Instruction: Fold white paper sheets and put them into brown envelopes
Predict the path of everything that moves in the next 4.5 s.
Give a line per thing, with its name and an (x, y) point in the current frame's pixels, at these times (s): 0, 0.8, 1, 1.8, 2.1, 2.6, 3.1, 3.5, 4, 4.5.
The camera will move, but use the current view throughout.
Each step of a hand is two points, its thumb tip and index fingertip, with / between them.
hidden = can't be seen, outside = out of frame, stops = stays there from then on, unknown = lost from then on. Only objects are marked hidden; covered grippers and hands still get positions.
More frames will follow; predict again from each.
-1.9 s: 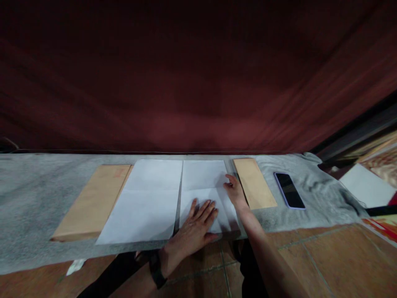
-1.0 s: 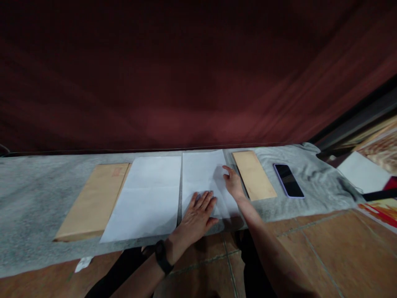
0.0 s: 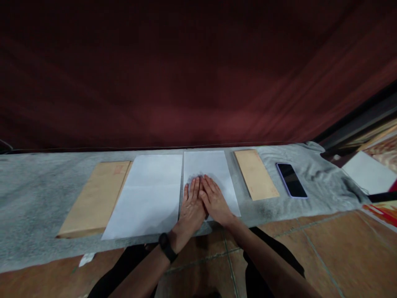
left hand: (203, 200)/(205, 182) (207, 200)/(197, 182) (207, 201)/(196, 183) (200, 173)/(201, 162) (198, 171)/(194, 161) (198, 170)/(195, 159) (206, 160)/(201, 152) (200, 161)/(194, 152) (202, 185)/(203, 171) (202, 192)/(197, 177)
right hand: (203, 192)/(202, 178) (218, 199)/(221, 182) (220, 201)/(224, 184) (204, 172)/(204, 163) (211, 168)/(215, 159) (213, 166)/(216, 157) (207, 162)/(206, 154) (214, 160)/(220, 152) (206, 182)/(206, 169) (215, 189)/(219, 175)

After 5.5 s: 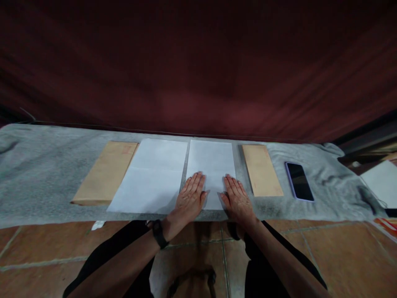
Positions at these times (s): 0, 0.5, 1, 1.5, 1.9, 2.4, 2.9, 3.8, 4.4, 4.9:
left hand: (204, 193)/(205, 177) (209, 209)/(215, 195) (202, 210)/(213, 198) (201, 209)/(211, 198) (202, 208)/(213, 201) (199, 195)/(203, 196) (192, 196)/(194, 194) (191, 184)/(191, 186) (189, 177)/(185, 184) (188, 177)/(183, 184)
right hand: (223, 195)/(225, 179) (225, 194)/(222, 180) (226, 195)/(222, 181) (227, 195)/(222, 181) (229, 195)/(223, 181) (238, 201)/(226, 193) (236, 193)/(231, 195) (233, 183)/(233, 187) stops

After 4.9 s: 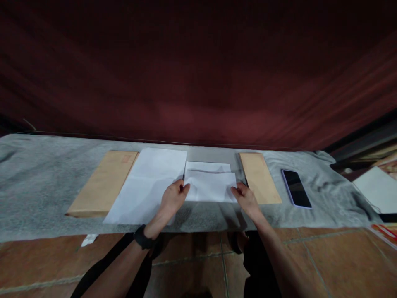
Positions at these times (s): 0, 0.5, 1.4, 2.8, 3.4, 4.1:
white paper sheet: (210, 184) (210, 180) (229, 165) (210, 188) (211, 184) (211, 182)
left hand: (187, 186)/(183, 193) (192, 180)/(190, 182) (193, 180)/(192, 185) (191, 183)/(195, 189) (196, 186)/(195, 191) (192, 181)/(190, 178)
right hand: (232, 188)/(232, 192) (233, 177)/(233, 181) (257, 170)/(251, 165) (231, 192)/(234, 198) (232, 188)/(232, 190) (232, 185)/(234, 185)

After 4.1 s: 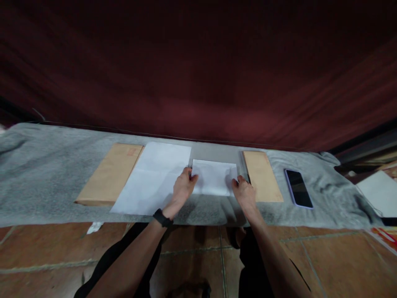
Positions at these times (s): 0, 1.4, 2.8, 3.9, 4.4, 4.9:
white paper sheet: (214, 178) (214, 177) (214, 177) (214, 177) (223, 187) (222, 190)
left hand: (195, 176)/(193, 173) (195, 179)/(195, 169) (199, 178)/(195, 167) (198, 178)/(199, 166) (210, 205)/(217, 205) (216, 215)/(225, 214)
right hand: (234, 182)/(236, 182) (214, 187)/(214, 175) (216, 185)/(217, 173) (232, 178)/(234, 169) (232, 173)/(231, 168) (231, 177)/(230, 173)

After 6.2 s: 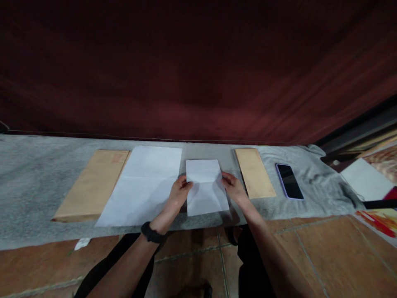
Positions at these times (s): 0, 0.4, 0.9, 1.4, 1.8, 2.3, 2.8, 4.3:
white paper sheet: (205, 185) (205, 184) (214, 179) (213, 179) (213, 177) (200, 163) (212, 214) (194, 176)
left hand: (194, 184)/(193, 180) (192, 184)/(192, 177) (215, 203)/(209, 178) (212, 208)/(213, 192) (207, 195)/(210, 197) (174, 164)/(174, 168) (195, 204)/(194, 205) (175, 180)/(170, 179)
right hand: (221, 180)/(220, 175) (221, 178)/(221, 179) (227, 172)/(230, 176) (231, 175)/(227, 174) (230, 175)/(227, 173) (221, 180)/(222, 174) (234, 160)/(227, 157) (218, 203)/(214, 180)

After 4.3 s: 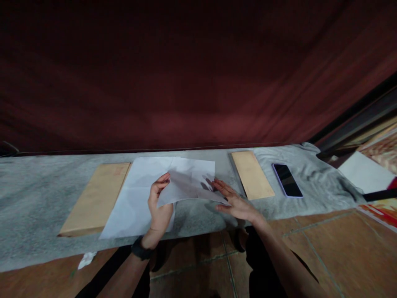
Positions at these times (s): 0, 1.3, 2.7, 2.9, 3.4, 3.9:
white paper sheet: (192, 182) (206, 191) (203, 191) (205, 192) stops
left hand: (173, 187)/(169, 187) (177, 220)/(201, 205) (190, 212)/(191, 213) (189, 209)/(190, 209) (190, 200)/(191, 199) (188, 190)/(182, 199)
right hand: (217, 207)/(212, 185) (203, 210)/(200, 194) (230, 209)/(227, 211) (229, 205)/(227, 209) (230, 197)/(231, 204) (229, 192)/(231, 195)

